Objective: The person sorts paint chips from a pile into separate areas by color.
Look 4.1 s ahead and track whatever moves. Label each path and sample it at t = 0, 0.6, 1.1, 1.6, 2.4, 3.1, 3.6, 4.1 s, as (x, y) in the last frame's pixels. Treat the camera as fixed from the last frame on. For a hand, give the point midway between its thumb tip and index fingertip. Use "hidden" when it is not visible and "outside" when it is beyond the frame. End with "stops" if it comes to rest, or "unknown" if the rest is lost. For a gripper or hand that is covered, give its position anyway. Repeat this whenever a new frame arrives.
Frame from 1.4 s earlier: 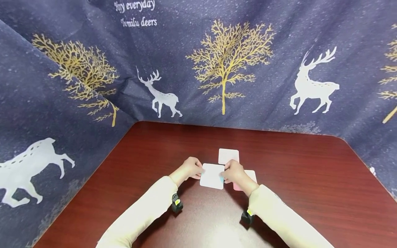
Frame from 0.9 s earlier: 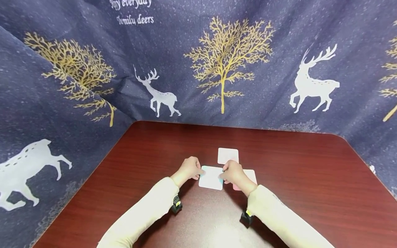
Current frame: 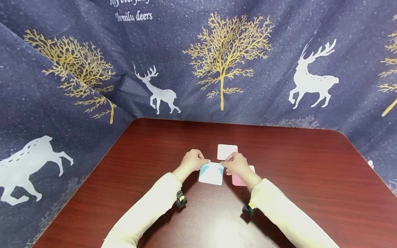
pink square paint chip: (227, 152) (227, 152) (228, 153) (228, 152) (227, 153) (227, 151) (230, 155) (237, 162)
left hand: (205, 162) (213, 150) (217, 149) (220, 152) (218, 151) (217, 152) (220, 155) (227, 160)
right hand: (224, 164) (232, 153) (236, 149) (237, 149) (236, 150) (236, 150) (239, 155) (246, 162)

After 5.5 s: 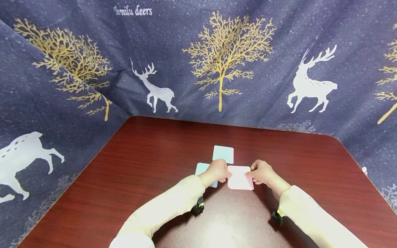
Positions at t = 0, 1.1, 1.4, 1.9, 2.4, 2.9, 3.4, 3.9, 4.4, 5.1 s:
left hand: (228, 176) (226, 168) (222, 159) (214, 149) (215, 149) (216, 150) (216, 151) (217, 149) (216, 150) (218, 153)
right hand: (249, 176) (245, 167) (242, 160) (235, 152) (231, 152) (233, 151) (235, 150) (234, 150) (235, 153) (235, 154)

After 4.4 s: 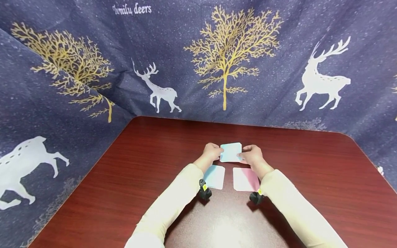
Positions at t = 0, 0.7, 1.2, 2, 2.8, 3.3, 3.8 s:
light blue square paint chip: (231, 152) (232, 151) (232, 151) (232, 148) (226, 151) (220, 158) (214, 167)
left hand: (221, 150) (223, 153) (221, 154) (222, 151) (215, 150) (208, 158) (204, 164)
right hand: (240, 153) (240, 154) (241, 153) (241, 150) (235, 155) (229, 163) (224, 171)

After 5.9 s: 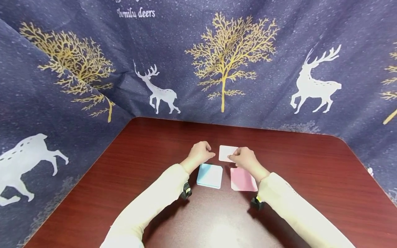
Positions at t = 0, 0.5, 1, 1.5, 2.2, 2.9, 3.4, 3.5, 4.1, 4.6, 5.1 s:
pink square paint chip: (228, 153) (230, 153) (230, 152) (232, 152) (232, 152) (237, 157) (242, 162) (243, 164) (247, 175) (247, 177) (247, 178)
left hand: (212, 153) (215, 145) (220, 149) (223, 149) (219, 153) (227, 158) (228, 163) (229, 163) (232, 172) (232, 176) (232, 176)
right hand: (231, 159) (238, 152) (240, 150) (238, 152) (239, 153) (241, 159) (247, 163) (249, 164) (253, 173) stops

